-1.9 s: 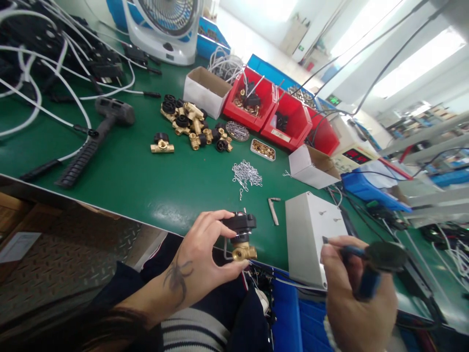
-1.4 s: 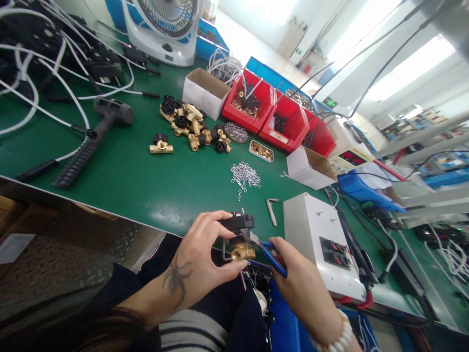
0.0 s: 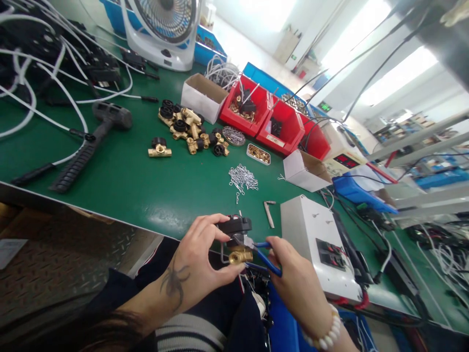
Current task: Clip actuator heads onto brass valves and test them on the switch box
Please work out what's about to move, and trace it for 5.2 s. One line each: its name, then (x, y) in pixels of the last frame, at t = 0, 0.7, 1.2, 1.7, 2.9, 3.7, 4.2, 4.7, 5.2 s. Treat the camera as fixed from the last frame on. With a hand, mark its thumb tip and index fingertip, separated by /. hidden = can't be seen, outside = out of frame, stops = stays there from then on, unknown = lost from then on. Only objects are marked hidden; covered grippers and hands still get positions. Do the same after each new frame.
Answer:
black actuator with brass valve attached: (237, 238) (236, 238) (237, 237) (236, 236) (271, 257) (272, 266) (266, 259) (267, 276) (268, 271)
blue-handled cutting pliers: (262, 254) (263, 253) (315, 258) (262, 252) hidden hidden (283, 241) stops
left hand: (232, 257)/(227, 245) (231, 255)/(225, 243) (231, 254)/(226, 240) (231, 257)/(225, 243) (271, 300)/(266, 263) (255, 266)/(265, 274) (285, 276)/(260, 236) (289, 306)/(263, 250) (259, 244)/(264, 241)
right hand: (287, 253)/(273, 249) (285, 252)/(271, 249) (298, 244)/(292, 239) (284, 248)/(272, 247) (284, 261)/(281, 226) (287, 267)/(280, 240) (307, 236)/(302, 213) (316, 211)/(317, 215) (313, 210)/(316, 218)

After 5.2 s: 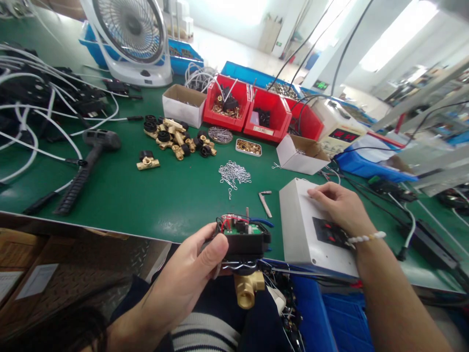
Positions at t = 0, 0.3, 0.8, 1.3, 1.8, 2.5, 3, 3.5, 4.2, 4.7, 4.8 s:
black actuator with brass valve attached: (245, 254) (242, 253) (243, 253) (238, 252) (241, 250) (234, 240) (234, 245) (199, 255) (196, 265) stops
left hand: (228, 228)/(246, 228) (217, 222)/(243, 227) (222, 223)/(246, 229) (256, 266)/(239, 230) (236, 231)/(241, 228) (217, 220)/(231, 214) (213, 223)/(237, 225) (206, 230)/(233, 235) (198, 238)/(227, 250) (193, 231)/(231, 245) (191, 230)/(230, 247)

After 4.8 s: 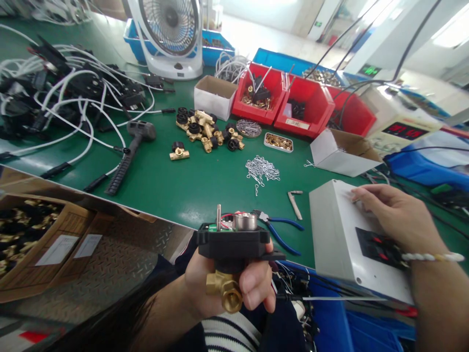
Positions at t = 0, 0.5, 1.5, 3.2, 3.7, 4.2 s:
black actuator with brass valve attached: (232, 258) (231, 257) (255, 233) hidden (231, 200) (231, 200)
white test cable with black connector: (355, 299) (355, 299) hidden (431, 348) outside hidden
left hand: (231, 223)/(272, 247) (230, 220)/(273, 247) (242, 212)/(254, 205) unknown
right hand: (353, 193)/(353, 196) (351, 188)/(353, 195) (305, 322)/(294, 306) (256, 298)/(256, 284) (289, 311)/(284, 293) (320, 343)/(304, 320)

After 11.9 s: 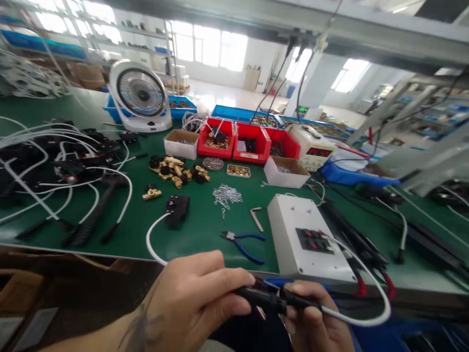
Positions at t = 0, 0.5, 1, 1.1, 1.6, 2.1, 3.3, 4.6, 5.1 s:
black actuator head with white cable: (177, 209) (177, 209) (177, 209) (177, 209) (177, 209) (176, 213) (222, 256) (230, 282) (225, 279)
white test cable with black connector: (383, 311) (370, 298) (368, 296) (368, 295) (364, 289) (278, 280) stops
left hand: (246, 304)/(256, 286) (245, 296)/(251, 287) (243, 294)/(249, 295) (242, 294)/(248, 298) (245, 294)/(243, 295) (181, 213)/(170, 201) (202, 256)/(215, 248) (198, 282)/(206, 285) (202, 284)/(210, 284)
right hand: (310, 306)/(293, 293) (308, 311)/(293, 299) (306, 310)/(292, 299) (303, 309)/(289, 298) (290, 301)/(282, 296) outside (280, 235)/(276, 219) (228, 314)/(239, 260) (225, 303)/(234, 257)

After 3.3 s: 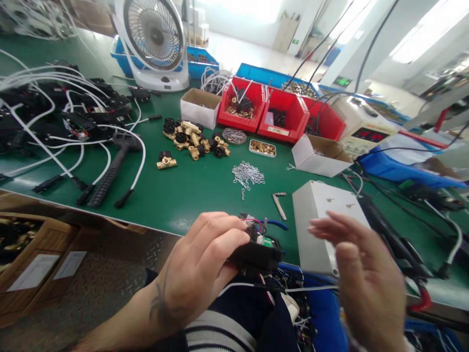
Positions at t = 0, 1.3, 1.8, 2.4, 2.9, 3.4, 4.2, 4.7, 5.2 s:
black actuator head with white cable: (256, 249) (265, 283) (256, 275) (227, 228) (226, 221) (224, 216) (221, 208) (244, 230) (257, 218)
brass valve with black collar: (166, 160) (166, 160) (166, 160) (166, 160) (184, 177) (218, 208) (266, 276) (247, 273) (260, 255)
left hand: (227, 243)/(249, 240) (227, 277)/(238, 284) (230, 278)/(240, 280) (206, 179)/(205, 179) (185, 164)/(180, 157) (229, 209)/(217, 194) (220, 202)/(224, 184) (230, 235)/(248, 196) (259, 275)/(241, 198)
right hand: (333, 234)/(322, 212) (252, 308)/(281, 260) (248, 295)/(271, 253) (221, 242)/(236, 210) (236, 229)/(245, 211) (228, 266)/(235, 219) (272, 322)/(255, 249) (258, 282)/(239, 245) (272, 256)/(255, 232)

